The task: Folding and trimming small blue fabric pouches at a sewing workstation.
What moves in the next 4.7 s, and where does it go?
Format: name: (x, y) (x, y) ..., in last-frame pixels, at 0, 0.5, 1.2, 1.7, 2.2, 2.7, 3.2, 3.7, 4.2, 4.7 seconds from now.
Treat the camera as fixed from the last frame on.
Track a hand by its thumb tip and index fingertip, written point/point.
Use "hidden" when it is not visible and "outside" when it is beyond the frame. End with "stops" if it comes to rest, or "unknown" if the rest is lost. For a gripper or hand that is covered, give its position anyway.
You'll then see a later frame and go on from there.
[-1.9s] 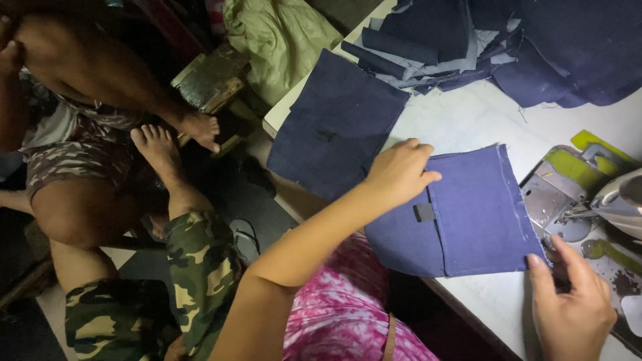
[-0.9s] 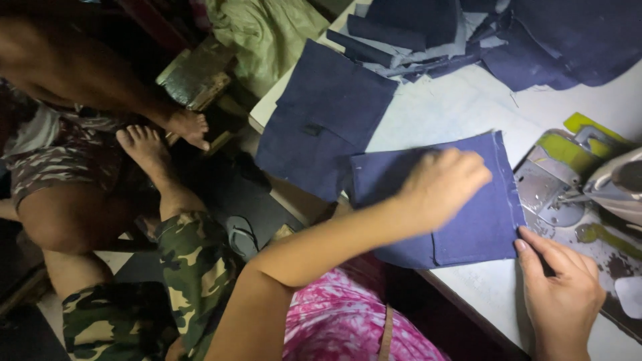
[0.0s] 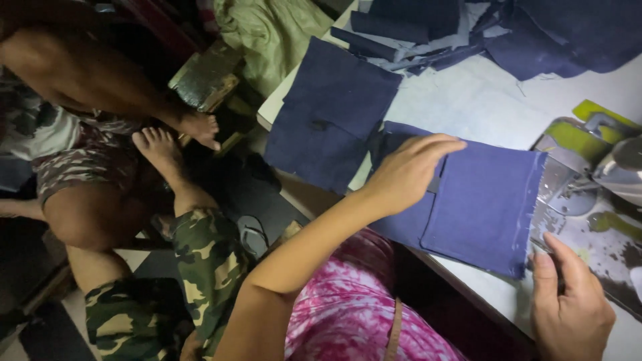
left hand: (429, 161)/(465, 146) (384, 174)/(397, 164) (371, 221)/(350, 224) (370, 221)/(347, 226) (416, 224)/(421, 219) (450, 196)/(473, 190) (503, 234)/(529, 206) (507, 235)/(533, 206) (506, 240)/(533, 215) (517, 211)/(540, 188)
right hand: (542, 258)/(549, 235) (507, 258)/(549, 227) (505, 256)/(518, 233) (508, 257)/(522, 237) (509, 255)/(523, 236) (511, 255)/(524, 237) (507, 263)/(525, 250) (516, 269)/(513, 254) (524, 288)/(518, 274) (500, 273)/(504, 260)

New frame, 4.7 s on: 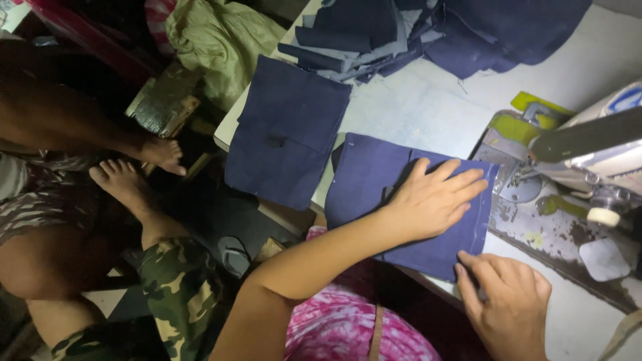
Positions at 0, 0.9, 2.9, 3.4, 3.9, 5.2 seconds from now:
left hand: (469, 205)/(485, 181) (476, 199)/(486, 164) (450, 273)/(460, 274) (445, 271)/(457, 271) (445, 273)/(452, 272) (438, 269)/(449, 267)

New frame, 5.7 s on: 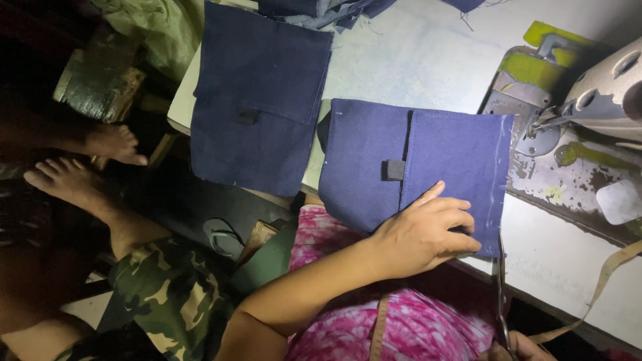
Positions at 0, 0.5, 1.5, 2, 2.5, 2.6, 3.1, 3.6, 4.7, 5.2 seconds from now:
blue fabric pouch with flap and black tab: (413, 176) (415, 176) (415, 177) (417, 177) (416, 177) (409, 171) (447, 184) (446, 182) (445, 192) (445, 193)
metal scissors: (501, 295) (504, 276) (511, 230) (515, 211) hidden hidden hidden hidden hidden hidden
left hand: (466, 250)/(473, 246) (464, 250)/(474, 247) (467, 253)/(478, 248) (465, 252)/(478, 247) (425, 227)/(469, 224) (426, 216)/(471, 210) (495, 182)/(510, 146) (390, 147)/(408, 131) (315, 206)/(335, 205) (331, 224)/(383, 202)

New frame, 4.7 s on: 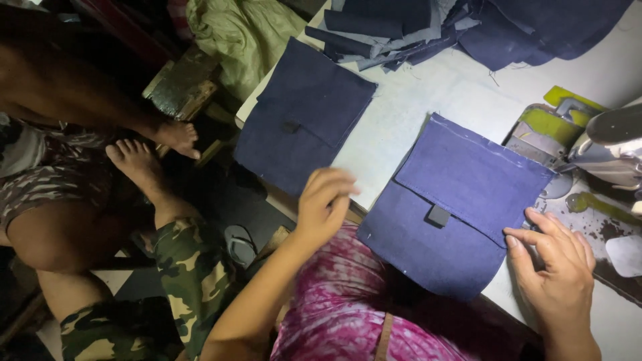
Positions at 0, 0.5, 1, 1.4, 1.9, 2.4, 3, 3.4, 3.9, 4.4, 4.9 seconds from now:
blue fabric pouch with flap and black tab: (453, 205) (452, 203) (446, 214) (445, 216) (444, 211) (447, 197) (444, 195) (438, 192) stops
left hand: (341, 192)/(358, 192) (350, 219)/(398, 200) (357, 215)/(394, 209) (356, 213)/(399, 214) (444, 232)/(474, 210) (459, 223)/(475, 186) (377, 151)/(413, 135) (384, 179)/(427, 181) (402, 155)/(393, 122) (393, 152)/(390, 124) (390, 152)/(387, 130)
right hand: (510, 243)/(511, 236) (509, 243)/(508, 233) (503, 271)/(498, 248) (491, 280)/(496, 249) (496, 256)/(493, 233) outside (468, 225)/(441, 187) (535, 210)/(512, 173) (498, 217)/(501, 208) (492, 218)/(498, 206) (502, 220)/(518, 192)

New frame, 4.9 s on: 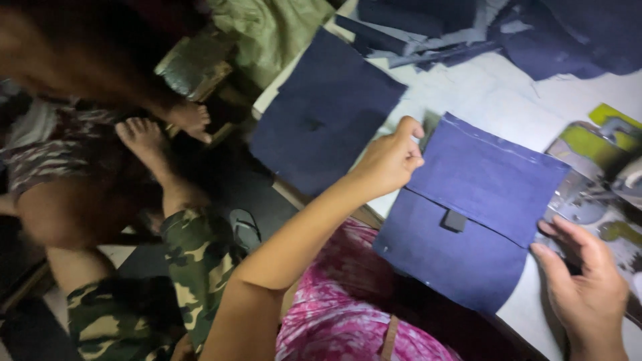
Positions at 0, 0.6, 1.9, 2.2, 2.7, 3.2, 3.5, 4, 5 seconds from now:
blue fabric pouch with flap and black tab: (468, 211) (470, 209) (472, 210) (472, 211) (472, 211) (468, 219) (469, 225) (466, 225) (461, 231)
left hand: (419, 161)/(418, 138) (423, 159)/(425, 126) (427, 198)/(460, 205) (435, 198)/(457, 205) (385, 165)/(411, 180) (491, 229)/(517, 205) (485, 241)/(514, 219) (486, 239)/(511, 218) (477, 211)/(492, 207)
right hand: (534, 247)/(557, 219) (535, 246)/(581, 208) (543, 236)/(563, 222) (524, 240)/(525, 220) (568, 245)/(533, 227) (556, 266)/(525, 248) (558, 233)/(578, 203) (540, 230)/(536, 222) (544, 227)/(557, 220)

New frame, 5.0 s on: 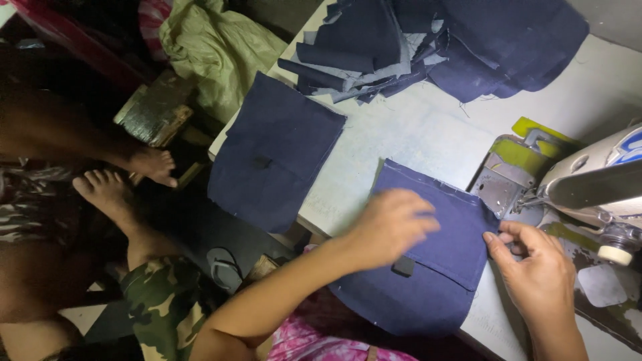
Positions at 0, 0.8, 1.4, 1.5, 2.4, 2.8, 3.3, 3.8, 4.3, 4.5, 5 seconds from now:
blue fabric pouch with flap and black tab: (417, 251) (416, 250) (420, 234) (420, 235) (419, 236) (419, 240) stops
left hand: (424, 233)/(437, 228) (376, 205)/(373, 186) (379, 184)/(385, 165) (383, 184)/(382, 164) (379, 181)/(377, 168) (378, 184)/(377, 172) (382, 187)/(384, 163) (382, 185)/(396, 175) (460, 188)/(470, 166) (455, 193)/(475, 197) (400, 163)/(414, 161)
right hand: (489, 239)/(499, 231) (495, 239)/(500, 237) (494, 217)/(501, 214) (497, 218)/(501, 213) (496, 228)/(502, 233) (499, 233)/(500, 234) (495, 237)/(493, 225) (501, 235)/(502, 230) (490, 237)/(498, 220) (490, 238)/(496, 223) (490, 232)/(495, 221)

